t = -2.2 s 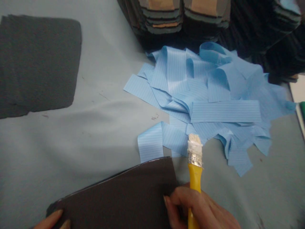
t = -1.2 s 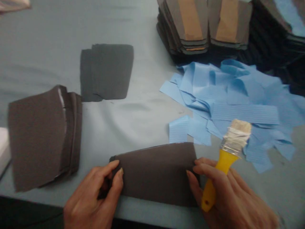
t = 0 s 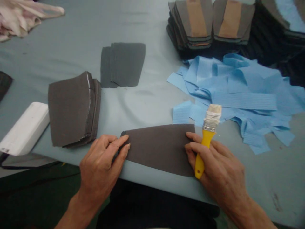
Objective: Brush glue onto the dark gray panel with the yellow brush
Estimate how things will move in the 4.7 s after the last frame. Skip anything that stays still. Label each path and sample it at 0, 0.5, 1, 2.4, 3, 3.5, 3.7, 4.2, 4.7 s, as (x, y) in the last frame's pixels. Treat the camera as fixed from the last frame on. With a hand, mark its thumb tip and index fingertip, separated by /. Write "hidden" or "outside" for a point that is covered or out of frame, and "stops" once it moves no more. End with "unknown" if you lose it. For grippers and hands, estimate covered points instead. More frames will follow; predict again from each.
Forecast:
yellow-handled glue brush: (206, 140) (203, 140) (205, 142) (200, 140) (205, 140) (203, 139) (202, 140) (179, 133) (185, 131)
left hand: (126, 146)/(126, 136) (168, 148)/(175, 134) (167, 147)/(171, 133) (151, 151)/(153, 132) (152, 152)/(153, 131) (151, 152)/(154, 131) (151, 152)/(154, 132) (160, 157)/(158, 134) (162, 159)/(157, 133)
right hand: (189, 148)/(187, 148) (190, 147)/(186, 148) (192, 147)/(187, 150) (183, 146)/(180, 147) (189, 149)/(184, 147) (188, 147)/(184, 147) (172, 155)/(179, 149) (157, 167)/(165, 145) (163, 170)/(171, 144)

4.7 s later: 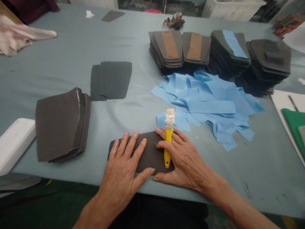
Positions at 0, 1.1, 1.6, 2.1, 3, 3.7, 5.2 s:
yellow-handled glue brush: (169, 137) (189, 134) (173, 136) (174, 136) (176, 138) (190, 112) (217, 166)
light blue ribbon strip: (164, 119) (164, 119) (164, 119) (164, 119) (164, 119) (168, 118) (181, 187)
left hand: (150, 165)/(145, 141) (150, 165)/(145, 141) (148, 160)/(147, 139) (161, 157)/(159, 135) (148, 156)/(144, 135) (173, 176)/(168, 148) (180, 163)/(199, 158)
right hand: (151, 175)/(157, 150) (158, 154)/(163, 149) (162, 152)/(156, 147) (165, 150)/(156, 144) (161, 149)/(158, 150) (173, 118)/(176, 118) (188, 196)/(205, 221)

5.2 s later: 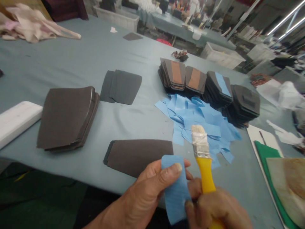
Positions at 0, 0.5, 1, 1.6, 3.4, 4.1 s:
yellow-handled glue brush: (206, 173) (176, 159) (152, 147) (136, 154) hidden (139, 144)
light blue ribbon strip: (175, 190) (161, 204) (138, 189) stops
left hand: (180, 164)/(192, 167) (154, 216)/(158, 207) (144, 193)/(144, 191) (142, 191)/(148, 177) (143, 189)/(149, 172) (141, 190)/(147, 179)

